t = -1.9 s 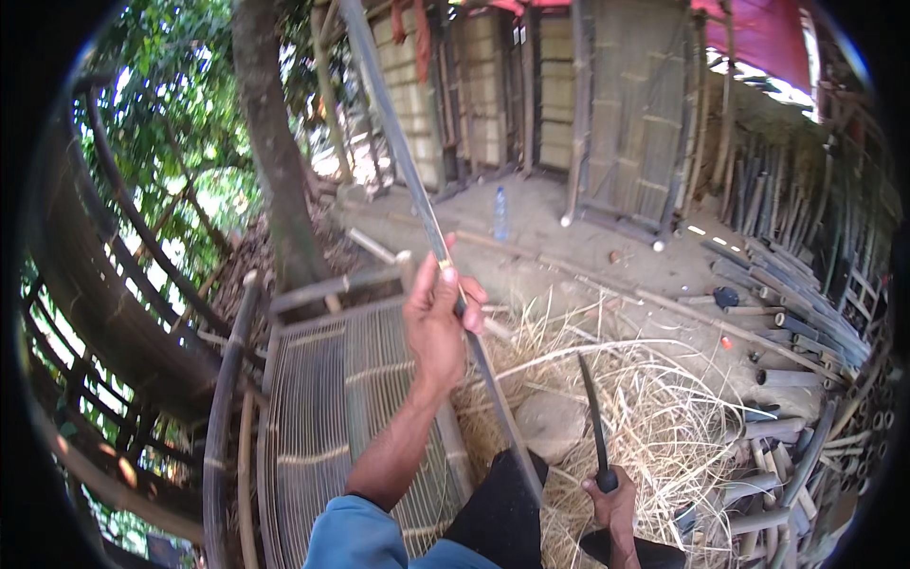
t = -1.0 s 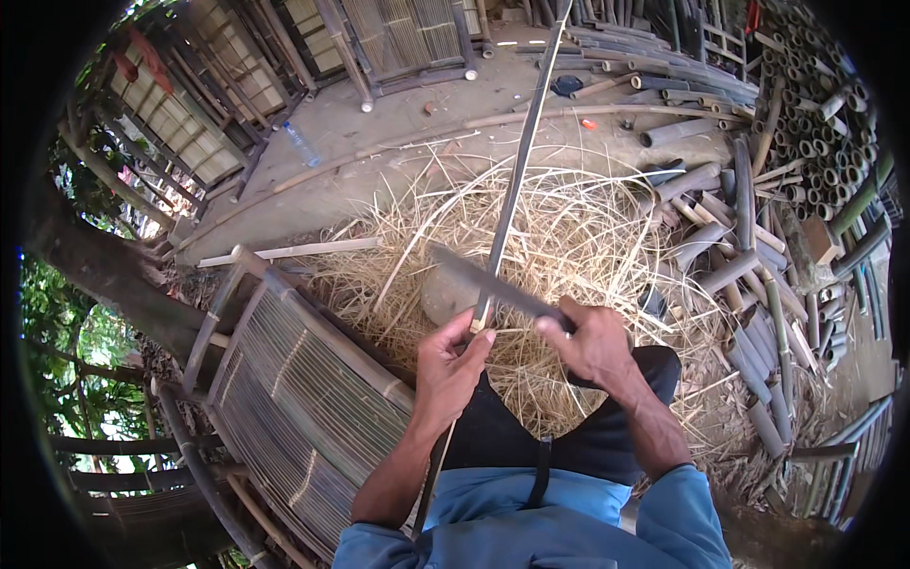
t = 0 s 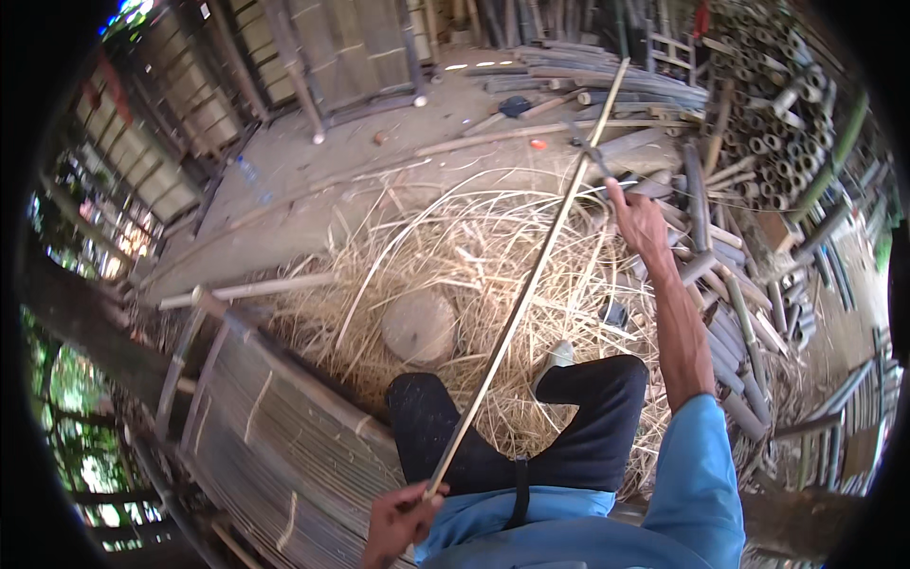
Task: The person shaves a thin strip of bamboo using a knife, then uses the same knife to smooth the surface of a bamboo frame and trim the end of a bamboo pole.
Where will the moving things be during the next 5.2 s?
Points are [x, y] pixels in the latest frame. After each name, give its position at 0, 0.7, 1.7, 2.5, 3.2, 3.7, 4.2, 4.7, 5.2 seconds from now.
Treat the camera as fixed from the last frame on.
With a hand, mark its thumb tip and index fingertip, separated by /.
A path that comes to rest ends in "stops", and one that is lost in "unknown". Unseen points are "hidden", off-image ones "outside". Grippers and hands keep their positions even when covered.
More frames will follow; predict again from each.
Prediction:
long thin bamboo strip: [498, 356] [459, 351] [472, 346] [476, 379] [475, 373] [496, 356] [381, 414] [285, 351] [346, 416]
large knife with black handle: [594, 156] [477, 329] [472, 365] [507, 273] [506, 314] [512, 294] [568, 271] [563, 301] [488, 339]
left hand: [441, 497]/[443, 490] [453, 442]/[455, 412] [473, 429]/[471, 408] [459, 452]/[464, 434] [454, 474]/[459, 456] [423, 518]/[425, 497] [301, 475]/[295, 454] outside [250, 459]/[276, 435]
right hand: [611, 184]/[619, 198] [503, 344]/[535, 326] [495, 384]/[532, 369] [539, 300]/[554, 315] [528, 335]/[551, 334] [536, 286]/[546, 288] [550, 274]/[548, 279] [548, 297]/[544, 306] [468, 357]/[464, 364]

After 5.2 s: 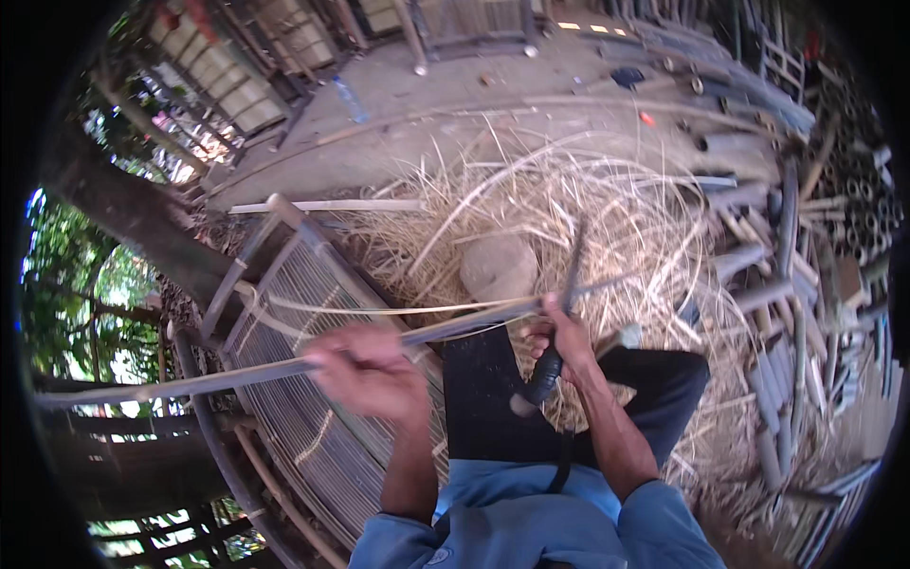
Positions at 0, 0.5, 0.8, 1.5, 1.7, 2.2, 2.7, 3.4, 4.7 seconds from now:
long thin bamboo strip: [412, 339] [372, 359] [371, 365] [398, 372] [408, 370] [419, 362] [423, 365] [442, 372] [439, 352]
large knife with black handle: [567, 296] [500, 350] [497, 341] [414, 346] [454, 377] [433, 364] [520, 299] [389, 419] hidden
left hand: [304, 363]/[339, 342] [179, 465]/[210, 428] [232, 457]/[266, 409] [256, 494]/[303, 463] [262, 496]/[309, 469] [249, 490]/[303, 477] [233, 475]/[272, 457] [329, 546]/[360, 508] [279, 501]/[325, 475]
right hand: [544, 308]/[537, 315] [520, 378]/[518, 356] [532, 389]/[534, 360] [486, 397]/[481, 380] [486, 390]/[478, 374] [505, 373]/[510, 368] [541, 335]/[546, 330] [484, 425]/[472, 406] [554, 341]/[552, 331]

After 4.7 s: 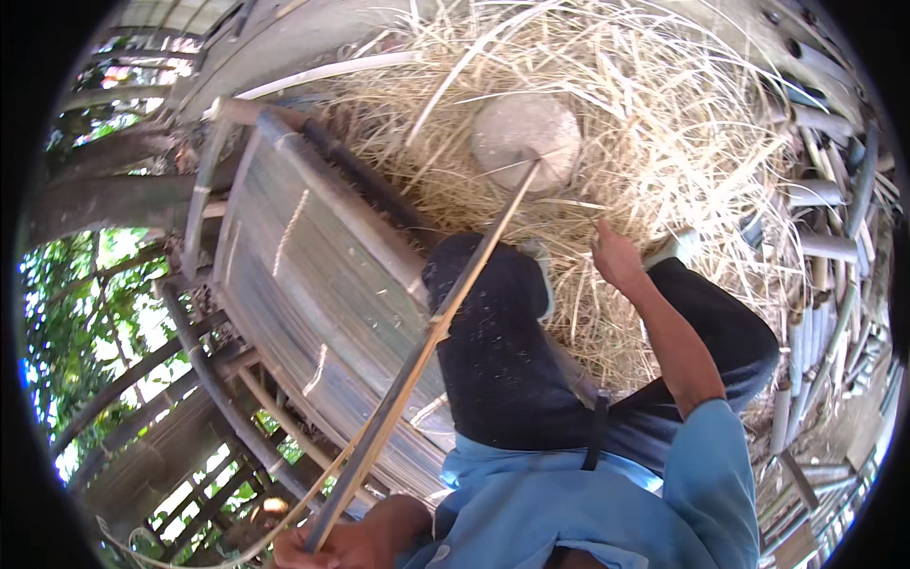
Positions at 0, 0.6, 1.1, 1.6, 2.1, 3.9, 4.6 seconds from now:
long thin bamboo strip: [427, 346] [436, 418] [437, 417] [448, 352] [433, 405] [447, 383] [458, 362]
large knife with black handle: hidden [377, 444] [455, 336] [553, 186] [547, 267] [588, 237] [428, 357]
right hand: [596, 247]/[595, 232] [503, 442]/[490, 424] [531, 380]/[520, 358] [585, 243]/[583, 230] [573, 314]/[585, 303] [603, 306]/[616, 299] [529, 362]/[532, 352]

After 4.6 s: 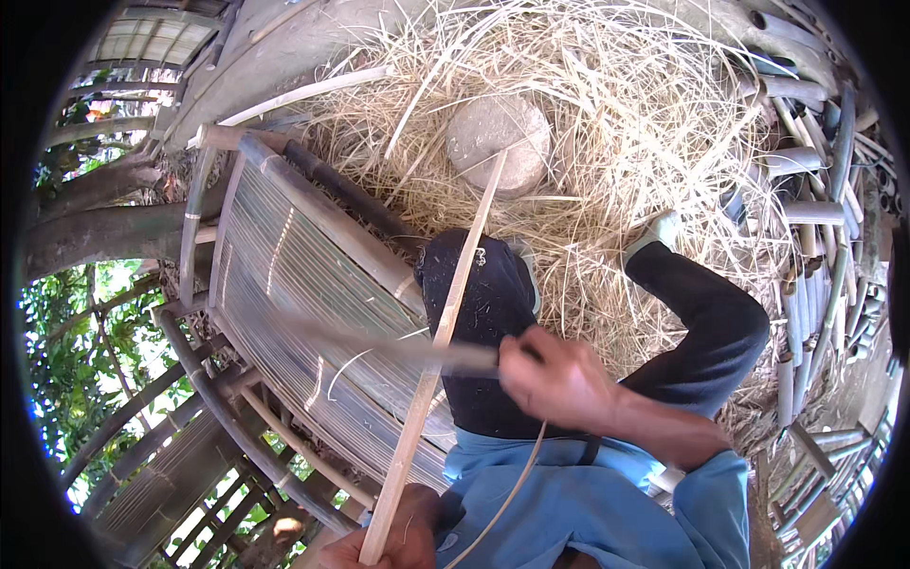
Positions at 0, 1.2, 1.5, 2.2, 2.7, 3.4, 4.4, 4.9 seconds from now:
long thin bamboo strip: [438, 350] [429, 374] [436, 376] [441, 337] [439, 316] [403, 250] [448, 235] [445, 216]
large knife with black handle: [412, 351] [411, 353] [445, 339] [448, 273] [480, 223] [534, 173] [524, 145] [539, 146]
left hand: outside outside outside outside outside [209, 542]/[235, 480] [175, 449]/[230, 382] [186, 438]/[235, 384]
right hand: [511, 348]/[512, 338] [520, 379]/[514, 362] [512, 373]/[514, 363] [537, 297]/[533, 289] [540, 261]/[544, 252] [558, 214]/[564, 201] [545, 182]/[556, 172] [559, 171]/[571, 167]

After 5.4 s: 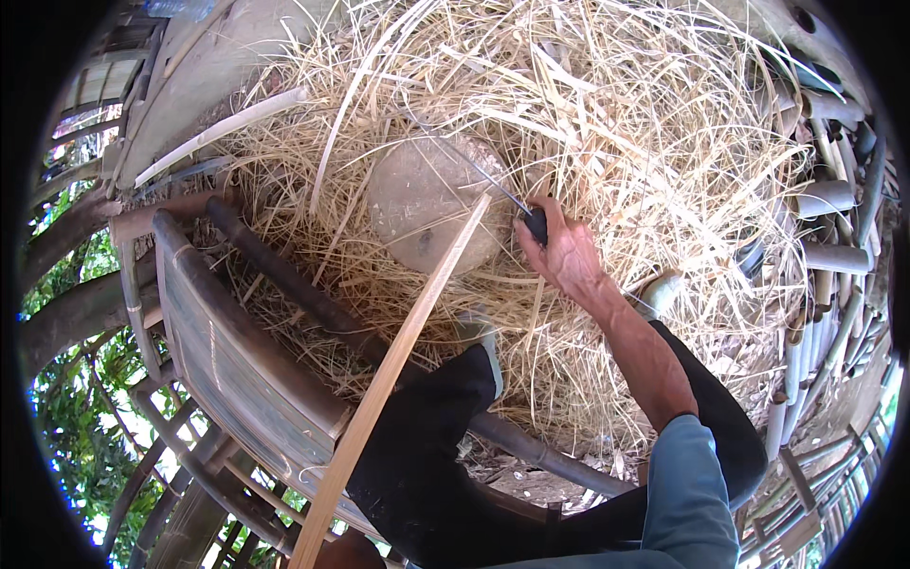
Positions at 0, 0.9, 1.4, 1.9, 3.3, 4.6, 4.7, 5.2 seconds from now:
long thin bamboo strip: [390, 370] [403, 356] [394, 362] outside [322, 105] [263, 427] [289, 466] [369, 505]
large knife with black handle: [486, 176] [453, 189] [475, 193] [401, 254] hidden [686, 72] [652, 46] [217, 408]
right hand: [522, 230]/[536, 207] [515, 230]/[525, 217] [518, 242]/[533, 232] [539, 328]/[577, 297] [822, 482]/[853, 475] [714, 214]/[728, 185] [713, 197]/[725, 153] [233, 462]/[195, 416]

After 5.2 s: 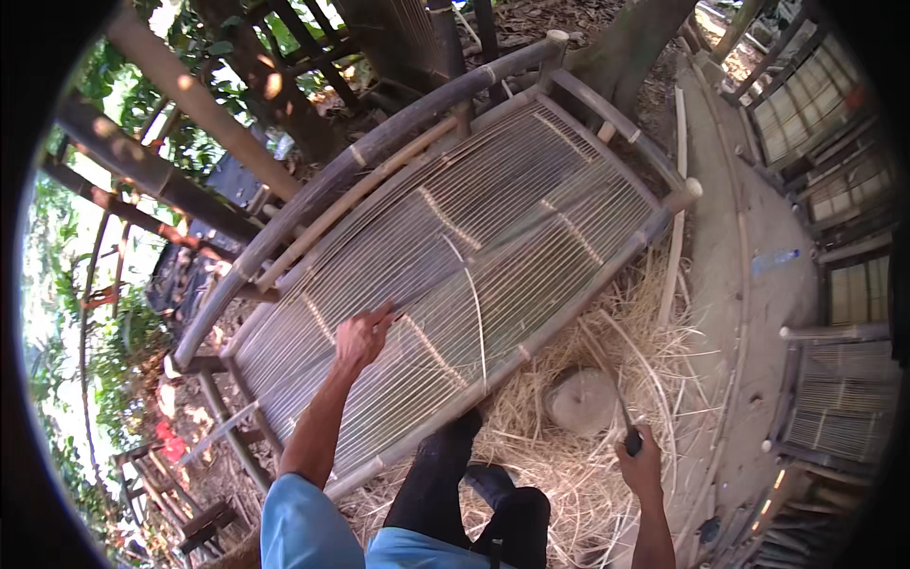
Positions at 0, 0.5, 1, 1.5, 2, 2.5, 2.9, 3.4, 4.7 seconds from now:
long thin bamboo strip: [407, 302] [405, 263] [393, 285] [419, 281] [420, 284] [428, 262] stops
large knife with black handle: [617, 398] [547, 291] [570, 209] [548, 82] [539, 69] [541, 67] [547, 68] [547, 69] [554, 76]
left hand: [391, 317]/[388, 305] [361, 306]/[361, 289] [347, 330]/[342, 320] [375, 307]/[370, 315] [373, 303]/[369, 318] [398, 223]/[376, 209] [408, 191]/[397, 195] [406, 190]/[398, 198] [409, 198]/[402, 204]
right hand: [620, 444]/[631, 430] [570, 329]/[577, 302] [588, 217]/[590, 200] [571, 75]/[566, 72] [554, 67]/[543, 61] [552, 67]/[545, 60] [557, 70]/[551, 64] [555, 73]/[547, 64] [561, 78]/[556, 69]

